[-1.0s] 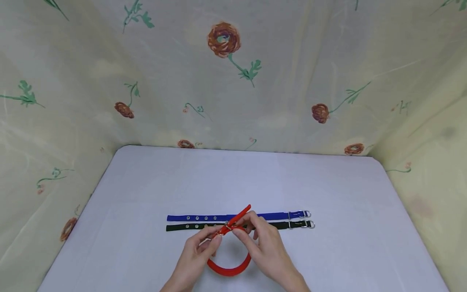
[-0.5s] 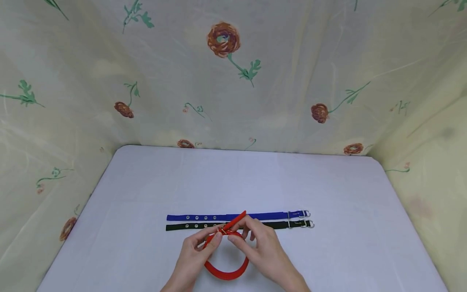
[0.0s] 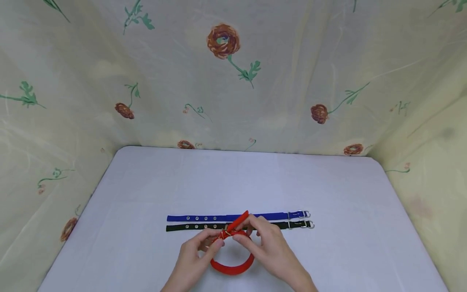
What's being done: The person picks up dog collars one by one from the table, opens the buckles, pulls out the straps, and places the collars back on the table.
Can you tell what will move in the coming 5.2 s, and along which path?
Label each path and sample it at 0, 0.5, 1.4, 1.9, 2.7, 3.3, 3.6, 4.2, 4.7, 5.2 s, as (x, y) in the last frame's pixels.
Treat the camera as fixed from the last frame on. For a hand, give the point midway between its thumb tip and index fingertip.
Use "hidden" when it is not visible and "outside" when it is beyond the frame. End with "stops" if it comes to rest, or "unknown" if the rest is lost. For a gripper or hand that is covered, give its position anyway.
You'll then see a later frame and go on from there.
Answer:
red dog collar: (232, 271) (229, 277) (226, 262) (226, 271) (229, 260) (230, 273) (233, 268) (230, 265) stops

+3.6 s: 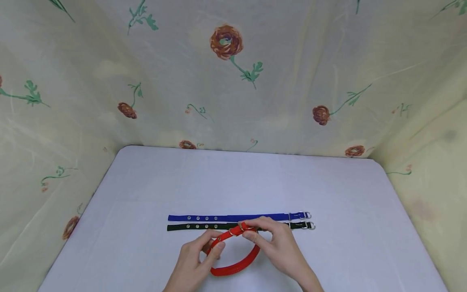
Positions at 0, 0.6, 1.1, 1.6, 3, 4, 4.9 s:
red dog collar: (234, 268) (231, 265) (233, 261) (234, 263) (238, 217) (236, 201) (238, 208)
left hand: (237, 232) (240, 233) (240, 233) (241, 233) (179, 198) (181, 193) (186, 202)
right hand: (249, 223) (240, 230) (245, 227) (243, 226) (315, 185) (304, 191) (303, 199)

